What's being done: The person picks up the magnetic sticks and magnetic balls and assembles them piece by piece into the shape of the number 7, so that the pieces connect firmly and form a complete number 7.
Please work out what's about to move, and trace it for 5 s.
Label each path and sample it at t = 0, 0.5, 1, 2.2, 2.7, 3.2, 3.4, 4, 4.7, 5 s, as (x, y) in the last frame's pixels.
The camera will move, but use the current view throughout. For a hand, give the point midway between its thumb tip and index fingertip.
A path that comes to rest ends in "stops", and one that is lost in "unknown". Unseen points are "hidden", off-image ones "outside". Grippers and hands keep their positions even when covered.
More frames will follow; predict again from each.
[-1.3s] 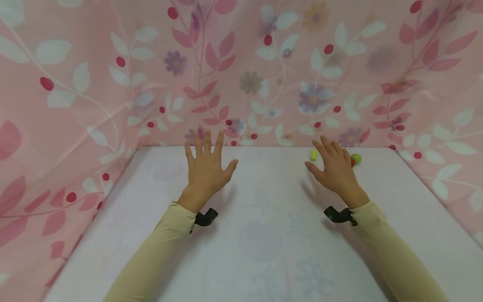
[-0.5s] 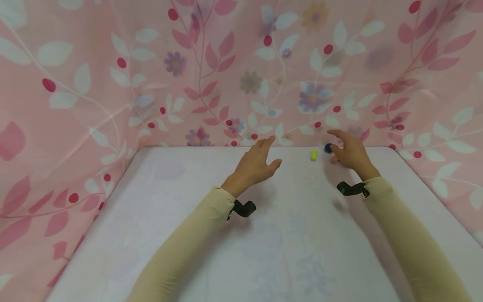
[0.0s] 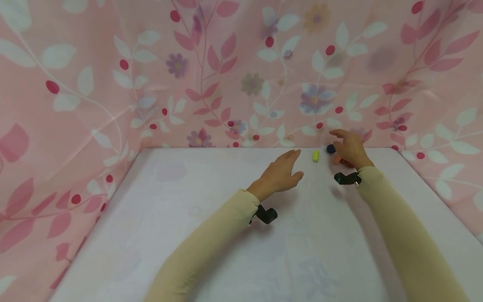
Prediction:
dark blue magnetic ball: (331, 149) (330, 149) (332, 148) (321, 144) (312, 149) (302, 156) (298, 159) (281, 169) (265, 175) (255, 179)
left hand: (299, 161) (310, 166) (302, 165) (302, 154) (298, 156) (290, 159) (285, 162) (263, 172) (244, 178) (239, 180)
right hand: (332, 137) (330, 146) (330, 150) (319, 143) (309, 148) (299, 155) (295, 158) (278, 168) (262, 177) (254, 181)

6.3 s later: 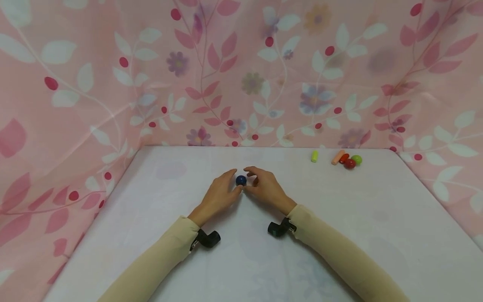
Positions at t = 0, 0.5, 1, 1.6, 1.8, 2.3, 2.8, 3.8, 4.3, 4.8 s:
right hand: (242, 179) (260, 180) (266, 181) (275, 176) (275, 176) (276, 176) (275, 176) (278, 174) (288, 170) (303, 165)

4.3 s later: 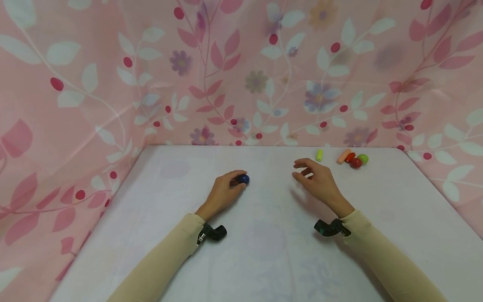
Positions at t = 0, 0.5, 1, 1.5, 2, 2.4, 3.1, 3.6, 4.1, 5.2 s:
right hand: (293, 170) (308, 165) (321, 161) (331, 156) (338, 154) (348, 151) (328, 155) (320, 154) (323, 155) (325, 154)

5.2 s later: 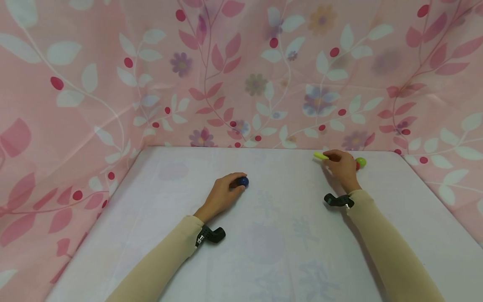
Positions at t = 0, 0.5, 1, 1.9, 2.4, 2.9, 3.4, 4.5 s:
yellow-green magnetic stick: (321, 156) (317, 155) (313, 157) (305, 160) (298, 163) (291, 166) (284, 169) (273, 175)
right hand: (324, 157) (319, 156) (316, 157) (309, 160) (301, 164) (293, 166) (286, 169) (275, 176)

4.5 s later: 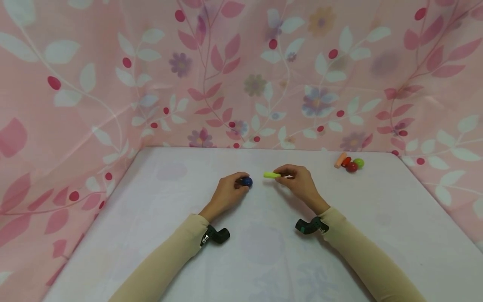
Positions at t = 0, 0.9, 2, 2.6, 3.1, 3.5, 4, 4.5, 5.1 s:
yellow-green magnetic stick: (272, 175) (264, 181) (260, 182) stops
right hand: (273, 176) (265, 182) (263, 182) (273, 180) (284, 175) (293, 170) (305, 166) (318, 162) (333, 159)

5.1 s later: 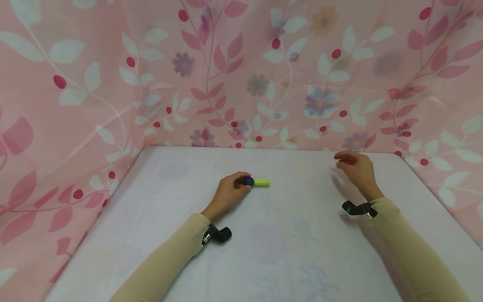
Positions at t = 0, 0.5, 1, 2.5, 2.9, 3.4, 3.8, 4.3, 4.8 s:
right hand: (336, 159) (345, 159) (352, 161) (354, 168) (354, 168) (354, 168) (353, 167) (349, 167) (349, 167)

